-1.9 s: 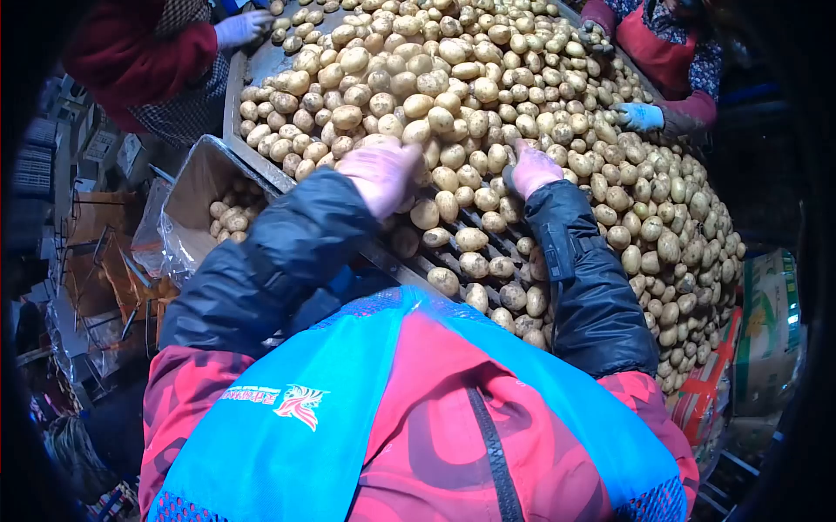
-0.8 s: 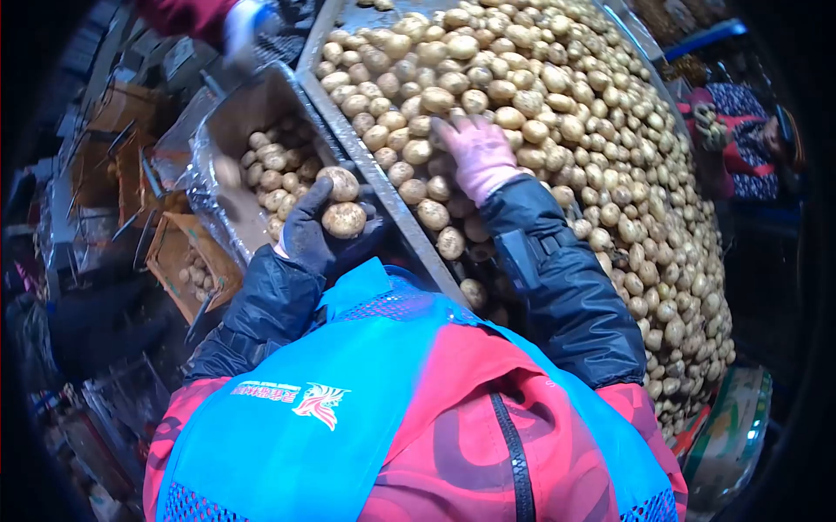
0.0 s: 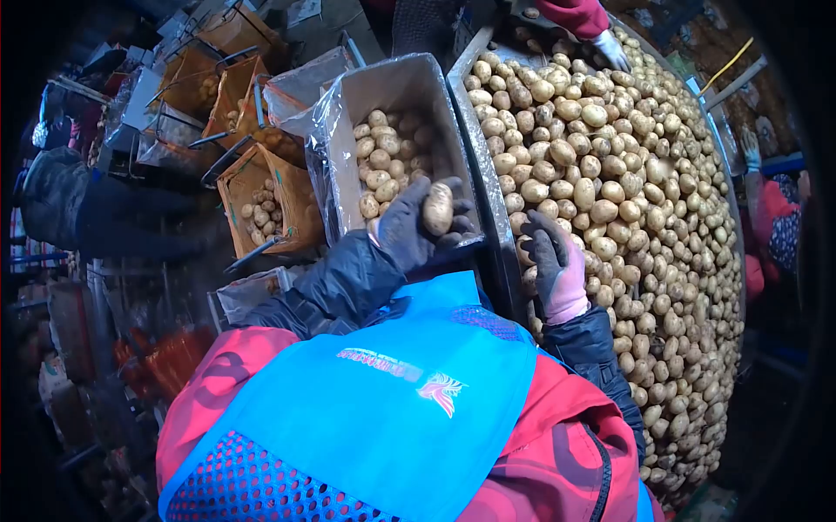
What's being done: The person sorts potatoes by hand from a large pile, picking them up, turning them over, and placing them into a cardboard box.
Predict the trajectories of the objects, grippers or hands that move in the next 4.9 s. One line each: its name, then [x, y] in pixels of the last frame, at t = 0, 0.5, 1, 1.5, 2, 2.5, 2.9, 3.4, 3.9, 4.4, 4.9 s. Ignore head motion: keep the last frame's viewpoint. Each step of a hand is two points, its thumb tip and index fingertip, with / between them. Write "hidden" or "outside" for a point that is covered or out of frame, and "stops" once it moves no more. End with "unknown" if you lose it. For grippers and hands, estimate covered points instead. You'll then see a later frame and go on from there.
small round potato: hidden hidden hidden hidden [612, 295] [554, 268] [547, 278] [555, 285] [551, 278] [552, 280] [543, 270]
left hand: [422, 177]/[459, 184] [473, 194]/[475, 165] [546, 271]/[576, 243] [545, 269]/[575, 243] [589, 280]/[591, 271] [573, 242]/[571, 273] [570, 254]/[566, 283] [578, 263]/[574, 287] [574, 243]/[572, 277] stops
right hand: [536, 235]/[530, 218] [577, 344]/[597, 324] [594, 319]/[614, 314] [638, 316]/[650, 318] [601, 295]/[620, 282] [636, 282]/[658, 274] [693, 302]/[699, 314] [666, 294]/[680, 298] [625, 291]/[656, 273] [653, 315]/[668, 315] [610, 284]/[619, 269]

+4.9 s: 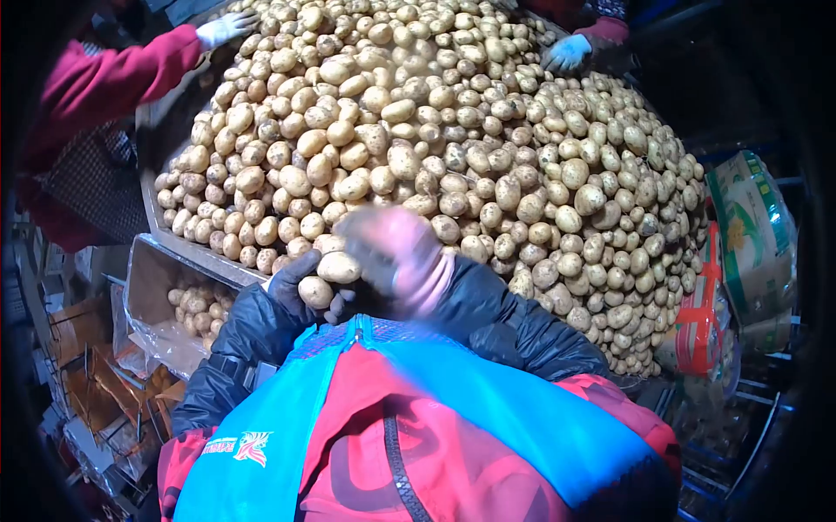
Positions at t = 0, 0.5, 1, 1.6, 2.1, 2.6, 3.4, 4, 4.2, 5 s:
small round potato: [315, 292] [312, 290] [306, 294] [232, 333] hidden hidden hidden hidden hidden hidden
pale oval potato: [340, 268] [322, 262] [319, 271] [226, 305] hidden hidden hidden hidden hidden hidden
oblong yellow potato: hidden [372, 221] [356, 261] [245, 274] hidden hidden hidden hidden hidden hidden
pale oblong potato: hidden hidden hidden hidden [482, 174] [300, 253] [147, 397] hidden hidden hidden
large oval potato: hidden hidden hidden hidden [520, 214] [358, 242] [154, 375] hidden hidden hidden
left hand: [308, 248]/[352, 262] [291, 245]/[340, 244] [299, 243]/[345, 236] [190, 299]/[230, 261] [247, 295]/[230, 259] [286, 258]/[322, 244] [142, 410]/[139, 370] [119, 343]/[121, 326] [204, 261]/[188, 260] [296, 250]/[286, 255]
right hand: [357, 242]/[349, 220] [362, 239]/[367, 199] [561, 174]/[583, 157] [552, 169]/[563, 147] [501, 165]/[472, 160] [358, 250]/[335, 221] [359, 241]/[341, 230] [408, 230]/[385, 231] [479, 258]/[482, 235] [415, 248]/[398, 199]

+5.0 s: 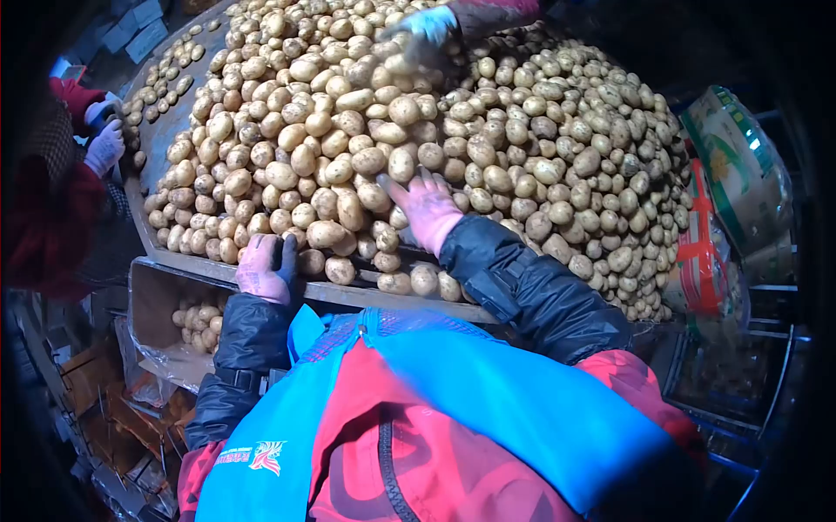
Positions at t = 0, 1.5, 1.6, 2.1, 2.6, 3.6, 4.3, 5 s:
left hand: [292, 240]/[282, 246] [290, 240]/[279, 240] [288, 240]/[278, 240] [307, 227]/[284, 211] [286, 243]/[317, 236] [280, 471]/[277, 469] [199, 419]/[195, 408] [301, 268]/[287, 227]
right hand: [407, 222]/[383, 177] [459, 196]/[466, 172] [489, 185]/[499, 167] [449, 195]/[449, 172] [349, 176]/[364, 143] [246, 294]/[232, 271] [293, 258]/[290, 238] [428, 263]/[424, 238]

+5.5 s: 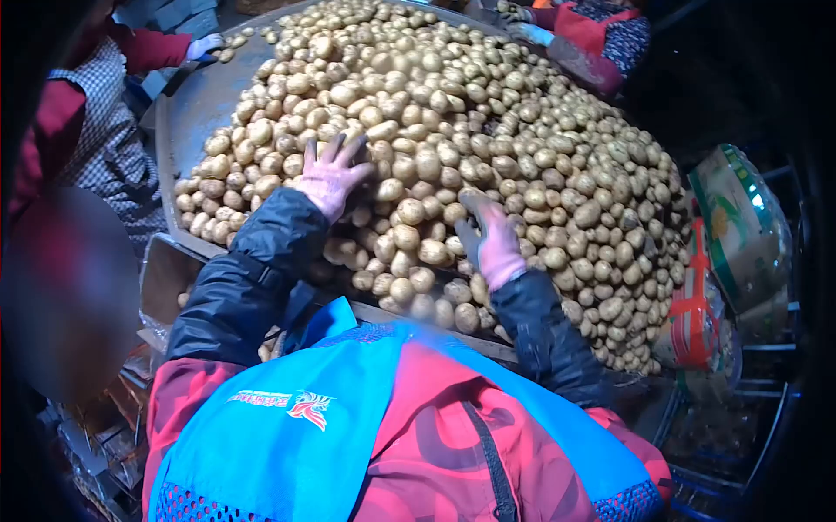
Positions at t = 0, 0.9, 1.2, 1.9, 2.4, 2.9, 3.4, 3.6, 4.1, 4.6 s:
oval tan potato: hidden [365, 272] [371, 274] [365, 273] [365, 266] [330, 232] [341, 246] [339, 238] [336, 240] [322, 278]
rough mottled potato: hidden hidden hidden [379, 242] [377, 234] [333, 199] [330, 214] [326, 208] [322, 211] [311, 246]
large oblong potato: hidden hidden hidden hidden hidden [498, 151] [372, 224] [368, 216] [363, 211] [347, 250]
left hand: [346, 192]/[370, 166] [377, 255]/[392, 245] [391, 264]/[407, 254] [361, 231]/[395, 240] [360, 227]/[393, 229] [306, 198]/[352, 197] [304, 200]/[356, 201] [301, 194]/[357, 190] [287, 202]/[346, 189] [278, 244]/[336, 241]
right hand: [460, 223]/[464, 199] [467, 205]/[484, 182] [433, 203]/[421, 195] [467, 144]/[491, 140] [499, 124]/[508, 104] [491, 151]/[491, 138] [457, 171]/[454, 159] [493, 186]/[499, 168] [486, 190]/[485, 172] [347, 263]/[345, 243]

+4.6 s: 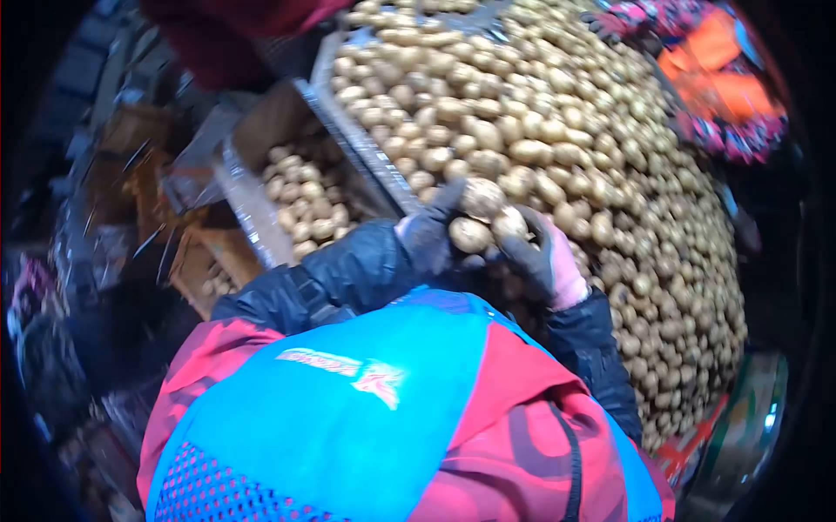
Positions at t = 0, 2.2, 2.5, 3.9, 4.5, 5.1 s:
small yellow potato: hidden [470, 202] [460, 182] hidden hidden hidden
left hand: [454, 175]/[501, 210] [139, 201]/[149, 188] [317, 173]/[330, 154] [229, 164]/[242, 164] [508, 237]/[536, 209] [481, 102]/[494, 94]
right hand: [504, 238]/[503, 215] [475, 156]/[446, 172] [483, 164]/[451, 159] [526, 230]/[544, 195] [573, 294]/[594, 274] [586, 286]/[588, 282]

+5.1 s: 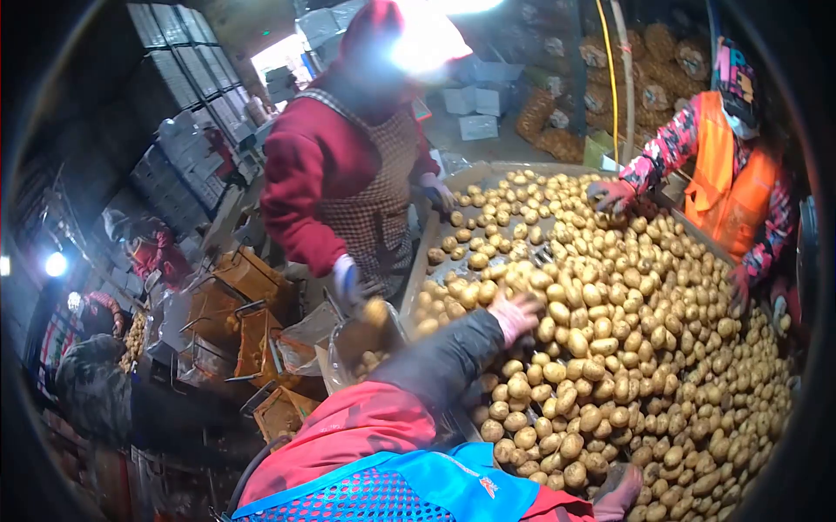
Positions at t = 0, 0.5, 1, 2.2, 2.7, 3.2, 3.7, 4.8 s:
oval beige potato: hidden hidden hidden [520, 385] [486, 376] [446, 364] [402, 349] hidden
left hand: [523, 332]/[534, 323] [576, 375]/[608, 364] [597, 286]/[606, 274] [516, 361]/[532, 372] [540, 306]/[550, 304] [535, 300]/[540, 288] [387, 326]/[422, 300] [359, 403]/[338, 380]
right hand: [614, 471]/[618, 467] [611, 461]/[620, 464] [610, 456]/[617, 461] [595, 367]/[610, 339] [621, 385]/[633, 371] [624, 384]/[634, 372] [630, 379]/[636, 370] [642, 369]/[644, 361]

